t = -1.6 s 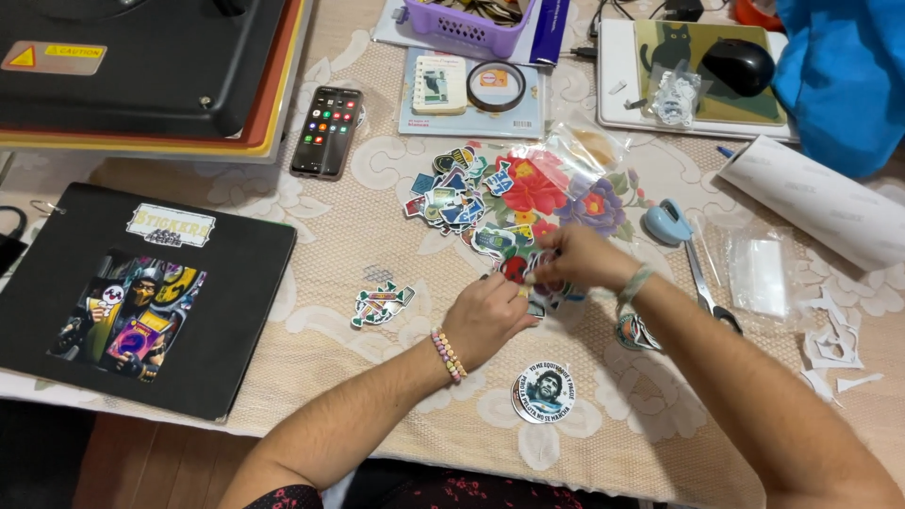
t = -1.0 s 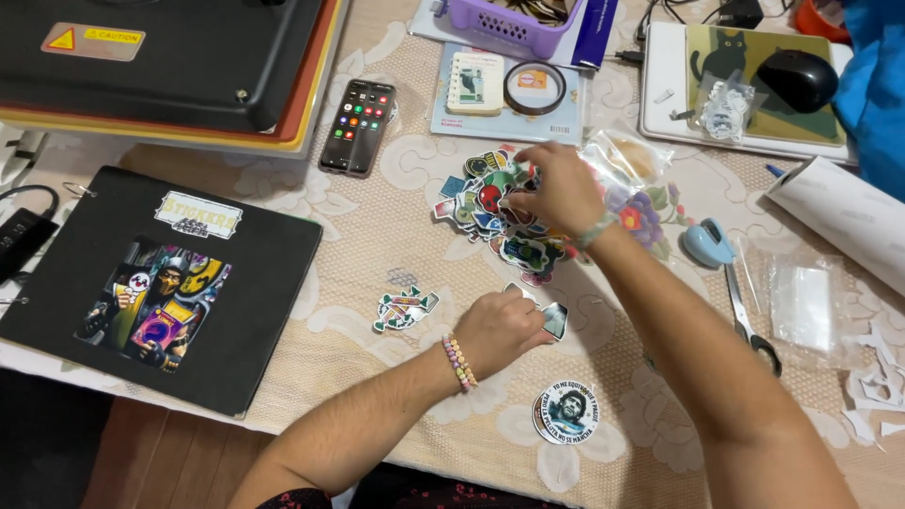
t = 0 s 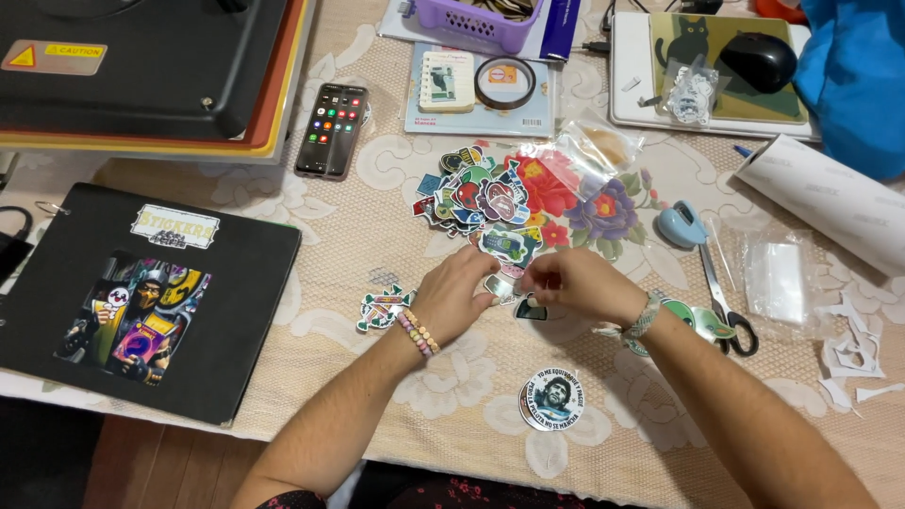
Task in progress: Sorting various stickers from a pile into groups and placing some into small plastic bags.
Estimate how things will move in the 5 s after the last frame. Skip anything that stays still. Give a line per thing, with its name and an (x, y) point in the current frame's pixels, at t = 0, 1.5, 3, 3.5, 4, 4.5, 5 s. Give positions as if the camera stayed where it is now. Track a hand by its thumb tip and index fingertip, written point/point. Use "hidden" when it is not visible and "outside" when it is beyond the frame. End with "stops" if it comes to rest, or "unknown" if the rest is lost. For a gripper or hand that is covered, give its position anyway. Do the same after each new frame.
small orange and white sticker: hidden hidden (482, 238) (482, 238) (425, 311) (384, 315) (391, 304)
dark glossy sticker: (530, 308) (506, 264) hidden hidden hidden hidden hidden
left hand: (492, 300)/(497, 272) (500, 282)/(483, 285) (486, 274)/(476, 261) (470, 271)/(478, 253) (521, 350)/(514, 354) (513, 333)/(506, 347) (515, 340)/(515, 322)
right hand: (534, 302)/(529, 293) (504, 262)/(513, 246) (532, 346)/(530, 321) (487, 244)/(493, 233) (443, 301)/(439, 299) (393, 309)/(394, 308) (465, 275)/(460, 265)

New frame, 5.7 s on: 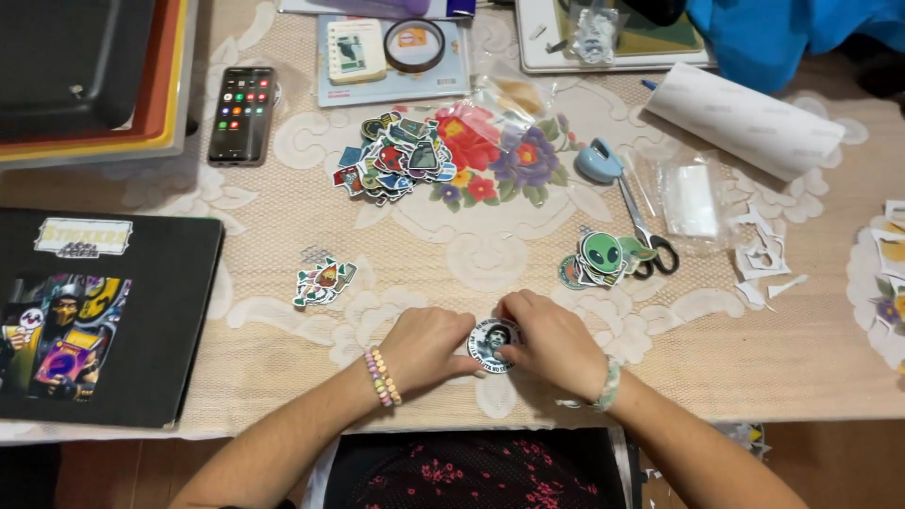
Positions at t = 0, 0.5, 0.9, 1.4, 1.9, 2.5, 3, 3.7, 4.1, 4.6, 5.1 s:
stack of round portrait stickers: (493, 344) (514, 304) (573, 113) stops
sticker bunch with green alien: (600, 257) (600, 257) (600, 257) (600, 257) (611, 260) (598, 267) (590, 265) (593, 226) (600, 231) (563, 248) (565, 248)
small clear plastic bag: (509, 102) (509, 102) (509, 102) (509, 102) (509, 102) (509, 102) (509, 102) (531, 91) (560, 226) (595, 268) (595, 268)
small clear plastic bag: (475, 122) (475, 122) (475, 122) (475, 122) (475, 122) (475, 122) (475, 122) (493, 104) (533, 181) (528, 207) (535, 184)
left hand: (484, 372)/(457, 343) (486, 366)/(449, 352) (471, 329)/(445, 335) (506, 289)/(500, 283) (587, 297)/(614, 238) (579, 278)/(612, 216) (569, 249)/(602, 219) (513, 136)/(516, 137) (520, 235)/(521, 239) (510, 238)/(519, 222) (525, 193)/(534, 174)
right hand: (500, 353)/(501, 320) (532, 297)/(522, 277) (590, 107)/(591, 93) (637, 241)/(636, 219) (652, 241)/(649, 226) (602, 282)/(607, 256) (594, 274)/(585, 253) (593, 226)/(588, 205) (597, 228)/(589, 215) (567, 248)/(559, 231) (565, 248)/(561, 223)

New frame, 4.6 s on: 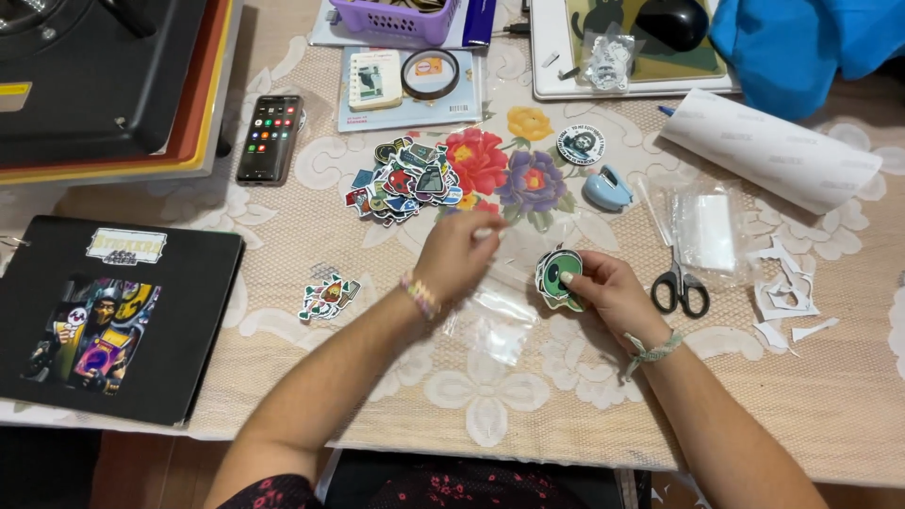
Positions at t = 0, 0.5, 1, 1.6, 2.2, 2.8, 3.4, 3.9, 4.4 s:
sticker bunch with green alien: (560, 277) (562, 277) (565, 273) (577, 262) (571, 258) (572, 255) (561, 261) (408, 166) (401, 172)
small clear plastic bag: (520, 236) (531, 213) (526, 237) (517, 255) (512, 238) (512, 238) (512, 238) (512, 238) (529, 245)
left hand: (504, 265)/(515, 249) (526, 220)/(534, 202) (521, 224)/(528, 220) (507, 236)/(506, 246) (550, 268)/(545, 221) (538, 254)/(536, 245) (552, 265)/(548, 248) (401, 170)/(400, 150) (523, 254)/(519, 224)
right hand: (564, 277)/(558, 260) (562, 277)/(560, 252) (565, 274)/(564, 249) (579, 262)/(582, 236) (579, 257)/(578, 244) (585, 253)/(587, 241) (566, 259)/(575, 241) (578, 253)/(584, 240) (552, 276)/(557, 257)

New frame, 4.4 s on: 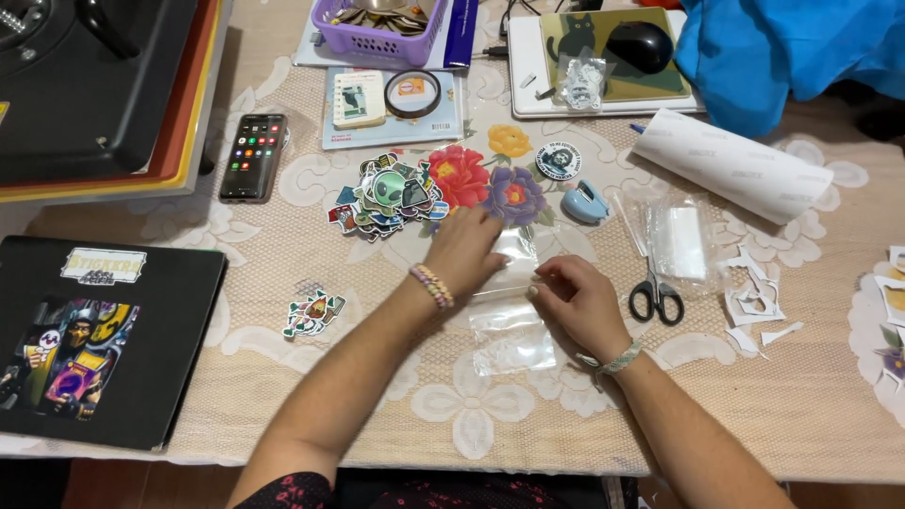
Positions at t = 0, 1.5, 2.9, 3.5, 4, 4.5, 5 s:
stack of round portrait stickers: (557, 161) (555, 164) (523, 177) (510, 186) (550, 132) (526, 145) (509, 149)
small clear plastic bag: (512, 338) hidden (495, 207) (496, 211) (515, 139) (503, 140) (492, 146)
small clear plastic bag: (508, 259) (477, 215) (459, 213) (451, 202) (428, 177) (437, 179) (438, 173)
left hand: (504, 267)/(500, 238) (477, 230)/(458, 183) (469, 208)/(476, 207) (463, 220)/(469, 200) (465, 211)/(455, 203) (469, 217)/(459, 193) (277, 264)/(284, 250)
right hand: (532, 288)/(537, 270) (546, 171)/(572, 146) (531, 184)/(531, 164) (512, 180)/(507, 171) (556, 123)/(556, 121) (535, 142)/(533, 111) (353, 303)/(347, 288)

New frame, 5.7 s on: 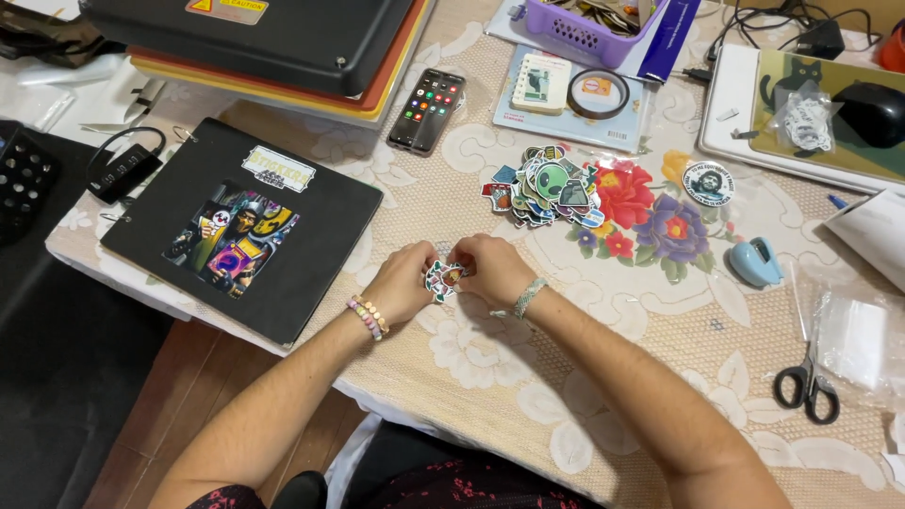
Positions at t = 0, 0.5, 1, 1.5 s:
bunch of small white-edged stickers: (443, 279) (445, 276) (442, 268) (546, 251)
left hand: (434, 296)/(437, 270) (441, 286)/(442, 252) (435, 278)/(436, 234) (288, 365)/(326, 313)
right hand: (458, 287)/(455, 262) (457, 287)/(453, 263) (450, 279)/(447, 268) (540, 255)/(539, 248)

